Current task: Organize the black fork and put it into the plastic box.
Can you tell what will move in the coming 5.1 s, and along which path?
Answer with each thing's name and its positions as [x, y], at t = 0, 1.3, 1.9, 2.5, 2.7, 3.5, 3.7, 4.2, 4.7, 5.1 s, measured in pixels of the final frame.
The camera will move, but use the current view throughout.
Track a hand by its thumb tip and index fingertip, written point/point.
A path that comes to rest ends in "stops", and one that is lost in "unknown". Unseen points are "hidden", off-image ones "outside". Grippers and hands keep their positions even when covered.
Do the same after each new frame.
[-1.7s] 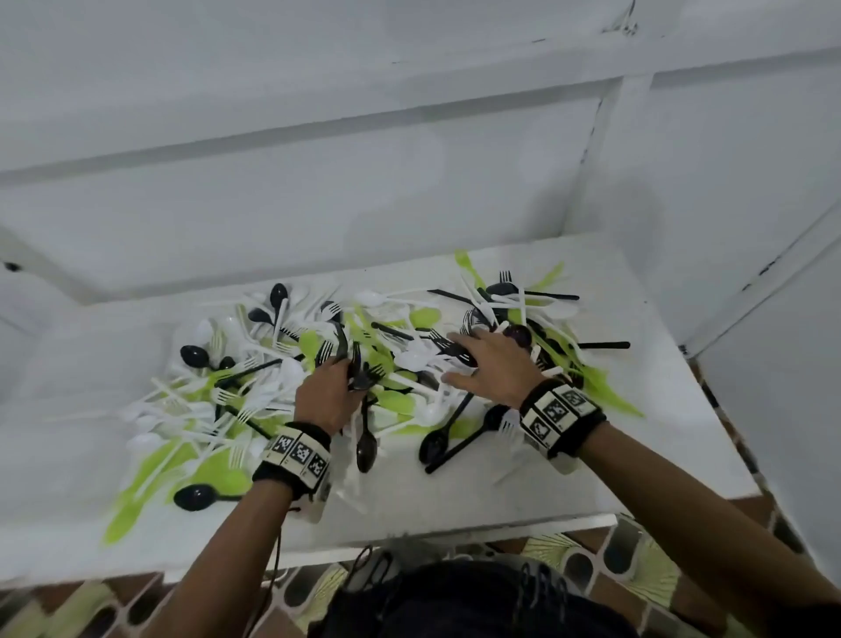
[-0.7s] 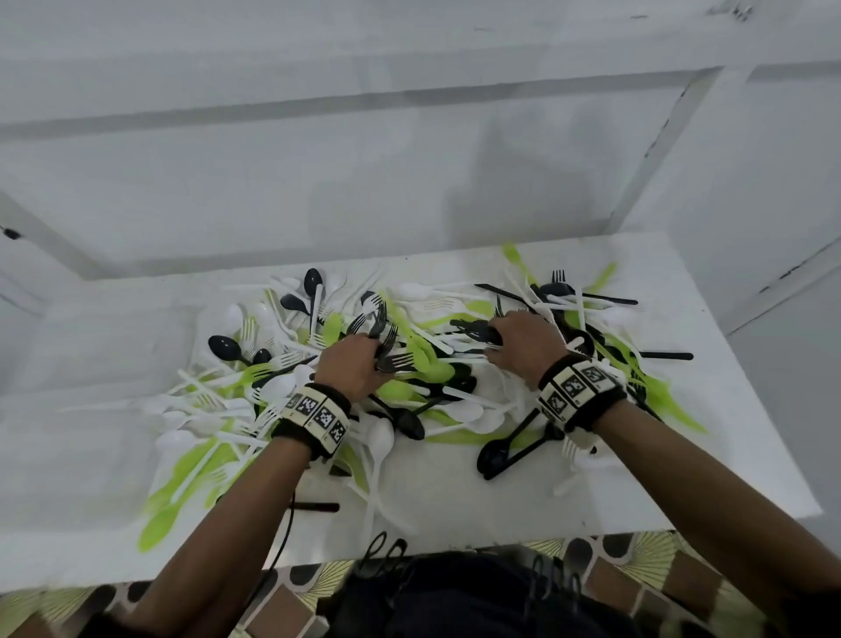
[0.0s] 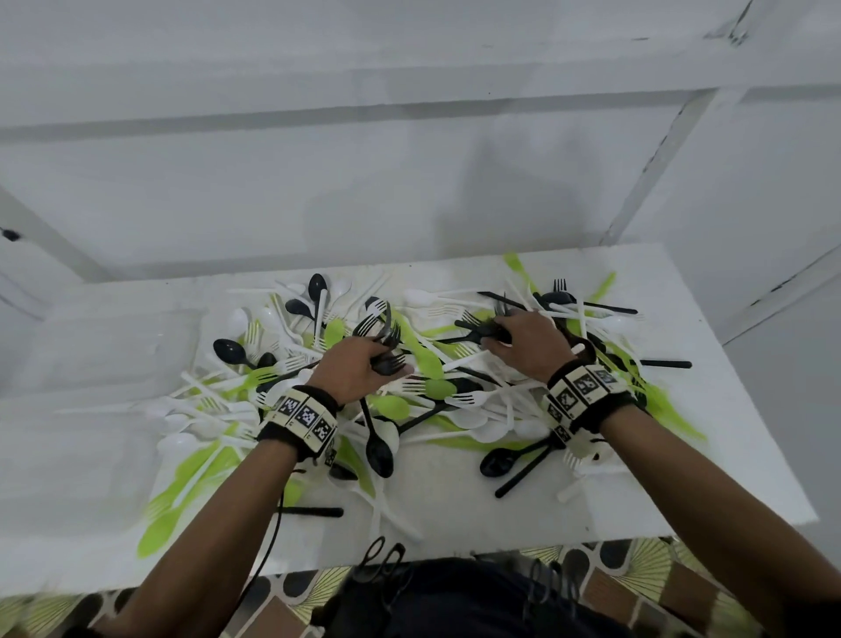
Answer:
bunch of black plastic forks: [377, 341] [332, 343] [375, 332] [465, 356] [447, 355] [443, 322] [461, 310] [525, 302] [512, 308] [508, 304]
bunch of black plastic forks: [489, 329] [436, 362] [506, 327] [556, 324] [528, 308] [537, 309] [545, 301] [593, 288] [581, 304] [577, 308]
left hand: [409, 369]/[379, 377] [331, 376]/[352, 358] [384, 367]/[392, 350] [486, 376]/[465, 377] [458, 376]/[448, 377] [455, 340]/[446, 347] [475, 328]/[462, 336] [562, 316]/[527, 331] [540, 318]/[512, 336] [545, 312]/[514, 332]
right hand: [481, 341]/[487, 338] [430, 373]/[436, 363] [503, 338]/[515, 333] [557, 333]/[568, 342] [528, 320]/[536, 315] [530, 319]/[547, 318] [526, 312]/[549, 323] [559, 284]/[573, 296] [545, 300]/[574, 328] [543, 299]/[547, 312]

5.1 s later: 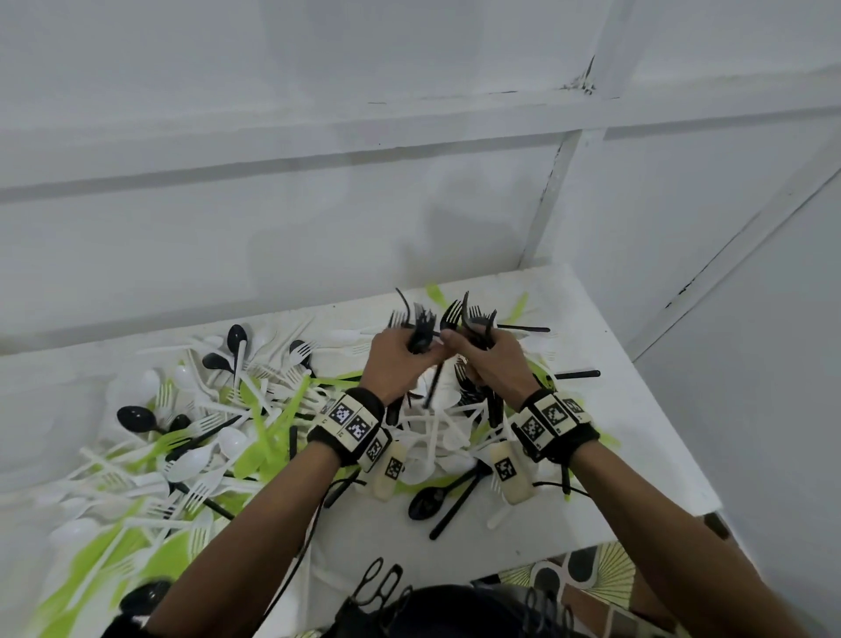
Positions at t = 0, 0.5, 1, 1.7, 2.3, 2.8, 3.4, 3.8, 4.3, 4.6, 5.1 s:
bunch of black plastic forks: [415, 338] [461, 363] [431, 333] [390, 347] [411, 356] [463, 357] [433, 353] [403, 344] [381, 359] [383, 357] [395, 366]
bunch of black plastic forks: [478, 335] [528, 346] [516, 356] [470, 373] [478, 338] [535, 331] [519, 350] [480, 361] [467, 381] stops
left hand: [450, 343]/[424, 365] [484, 377]/[448, 379] [464, 337]/[444, 351] [430, 349]/[393, 368] [425, 364]/[435, 373] [495, 380]/[455, 376] [459, 361]/[444, 370] [436, 341]/[418, 352] [411, 360]/[404, 359] [409, 357]/[408, 357] [415, 365]/[419, 363]
right hand: [446, 331]/[452, 343] [518, 326]/[513, 342] [493, 342]/[491, 362] [463, 397]/[480, 392] [463, 343]/[469, 335] [505, 336]/[523, 337] [500, 345]/[491, 349] [477, 376]/[467, 381] [461, 395]/[480, 401] [443, 409]/[486, 406] [459, 403]/[480, 399]

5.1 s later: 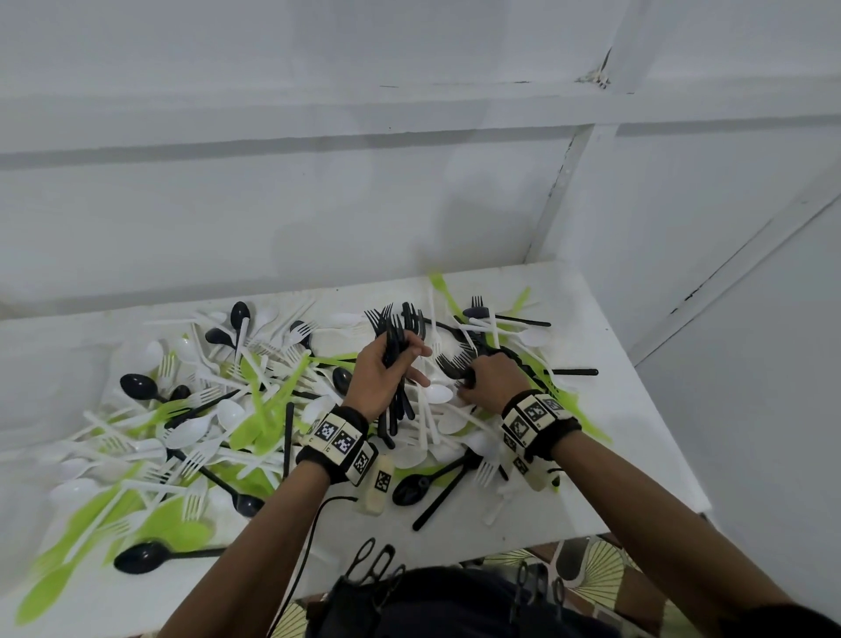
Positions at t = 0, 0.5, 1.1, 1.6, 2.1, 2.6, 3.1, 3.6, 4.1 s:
bunch of black plastic forks: [393, 349] [402, 344] [455, 349] [466, 351] [448, 336] [499, 334] [493, 335] [506, 350] [557, 416]
bunch of black plastic forks: [465, 371] [484, 332] [528, 335] [518, 334] [574, 323] [584, 351] [547, 400] [587, 387] [641, 389]
left hand: [413, 349]/[417, 348] [420, 349]/[428, 351] [475, 346]/[480, 363] [492, 351]/[487, 370] [457, 347]/[473, 354] [511, 361]/[495, 368] [504, 364]/[510, 361] [536, 368]/[521, 374] [558, 440]/[546, 431]
right hand: [455, 391]/[476, 388] [467, 332]/[473, 339] [502, 319]/[506, 321] [498, 327]/[493, 322] [561, 317]/[554, 309] [572, 358]/[570, 347] [541, 414]/[545, 394] [581, 407]/[574, 398] [628, 396]/[618, 393]

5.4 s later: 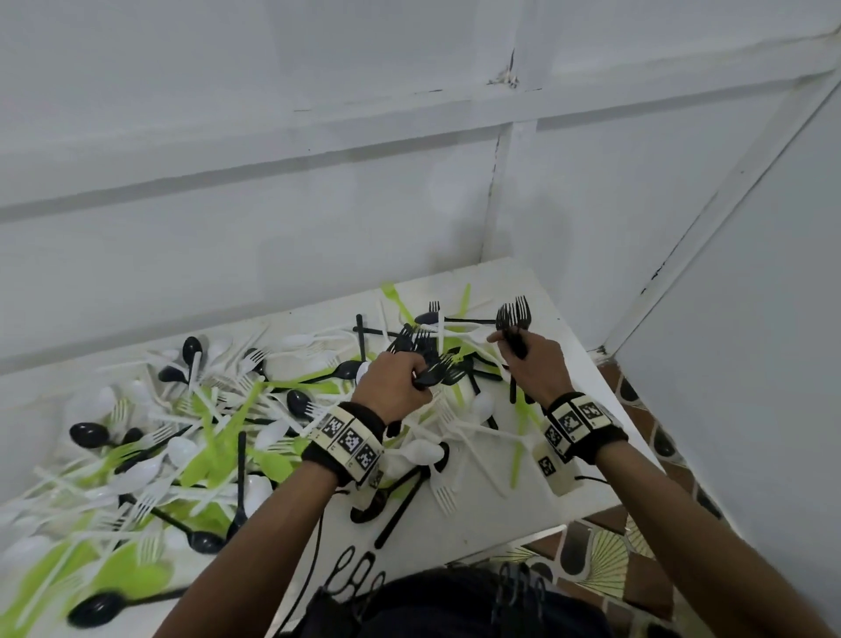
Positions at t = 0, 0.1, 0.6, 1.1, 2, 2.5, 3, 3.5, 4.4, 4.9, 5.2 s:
bunch of black plastic forks: [420, 360] [412, 363] [364, 353] [386, 352] [457, 346] [467, 351] [461, 345] [446, 341] [386, 332] [404, 337] [447, 344]
bunch of black plastic forks: [514, 335] [501, 332] [478, 343] [472, 344] [541, 348] [548, 341] [536, 351] [537, 357] [476, 343] [481, 334] [521, 312]
left hand: [424, 391]/[421, 388] [418, 392]/[412, 387] [368, 364]/[387, 371] [392, 365]/[410, 373] [466, 366]/[457, 369] [478, 375]/[468, 374] [462, 368]/[461, 364] [457, 355]/[450, 356] [400, 349]/[410, 351] [410, 352]/[425, 351] [454, 368]/[450, 370]
right hand: [502, 339]/[491, 341] [491, 339]/[483, 340] [472, 358]/[482, 353] [466, 365]/[474, 367] [518, 348]/[522, 353] [516, 342]/[524, 343] [503, 354]/[512, 353] [511, 358]/[513, 355] [450, 360]/[470, 357] [450, 345]/[472, 348] [499, 302]/[497, 321]

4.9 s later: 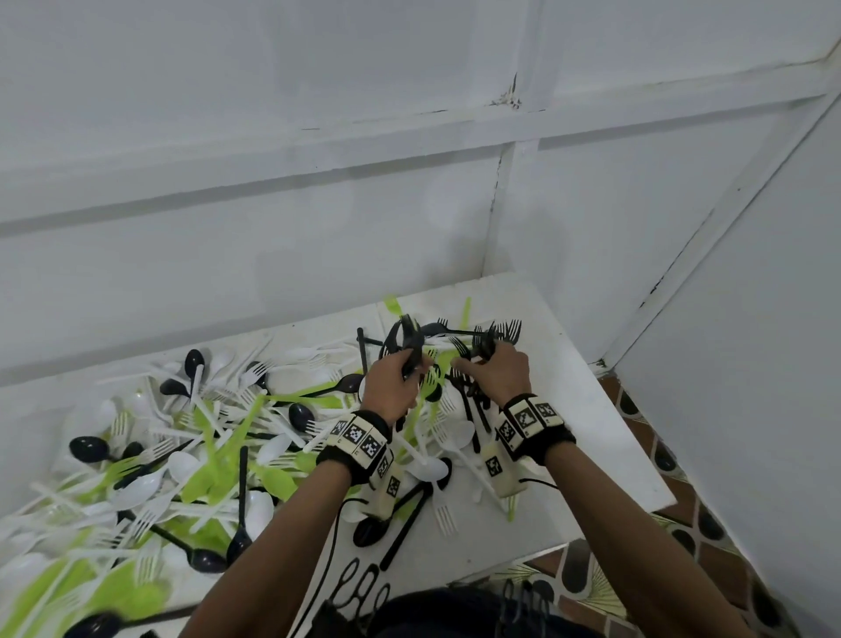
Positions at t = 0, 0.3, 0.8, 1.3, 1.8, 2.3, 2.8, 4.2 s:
bunch of black plastic forks: [407, 351] [451, 358] [456, 359] [393, 334] [376, 344] [365, 349] stops
bunch of black plastic forks: [485, 349] [525, 328] [524, 341] [492, 327] [462, 331] [447, 326] [442, 328] [436, 308]
left hand: [414, 366]/[428, 366] [457, 383]/[454, 385] [471, 387]/[465, 385] [414, 338]/[404, 345] [397, 343]/[393, 345] [381, 355]/[379, 359] [375, 357]/[374, 359] [386, 362]/[373, 356]
right hand: [453, 360]/[475, 363] [503, 318]/[501, 336] [505, 345]/[503, 343] [468, 329]/[487, 326] [447, 340]/[433, 345] [431, 347]/[445, 353] [430, 351]/[446, 350] [424, 327]/[431, 327]

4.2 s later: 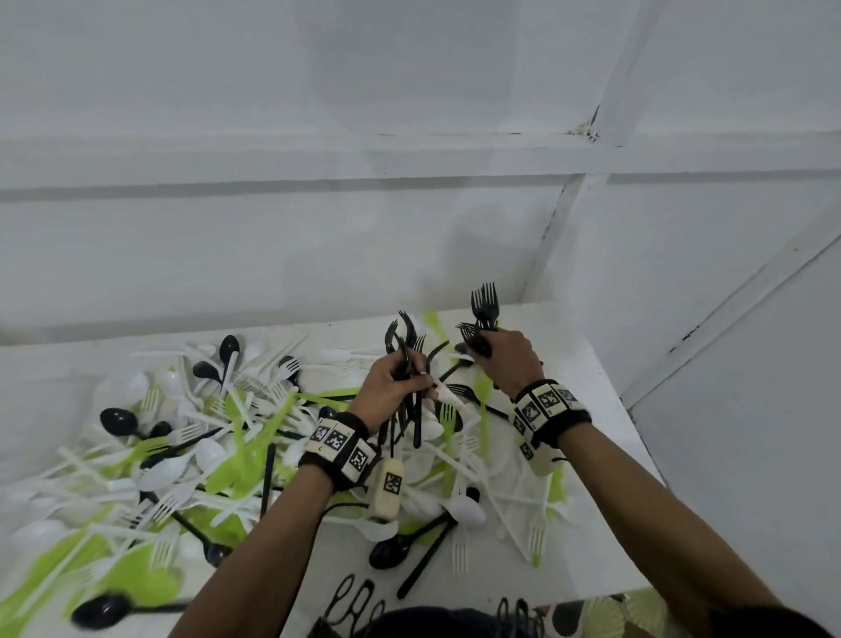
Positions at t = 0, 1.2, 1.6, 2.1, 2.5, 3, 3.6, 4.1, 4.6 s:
bunch of black plastic forks: [405, 367] [414, 359] [431, 371] [436, 373] [431, 362] [456, 355] [477, 370] [448, 346] [401, 354]
bunch of black plastic forks: [482, 332] [515, 349] [523, 364] [524, 364] [512, 359] [562, 369] [566, 400] [542, 388] [489, 371]
left hand: [428, 380]/[417, 373] [428, 367]/[442, 360] [446, 374]/[463, 367] [463, 381]/[462, 378] [456, 370]/[456, 376] [478, 367]/[477, 375] [468, 399]/[466, 393] [433, 371]/[443, 370] [410, 384]/[411, 381]
right hand: [468, 348]/[475, 349] [487, 343]/[485, 344] [503, 350]/[498, 346] [505, 355]/[500, 351] [496, 377]/[491, 365] [539, 373]/[551, 395] [548, 416]/[545, 418] [524, 398]/[526, 406] [472, 382]/[476, 396]

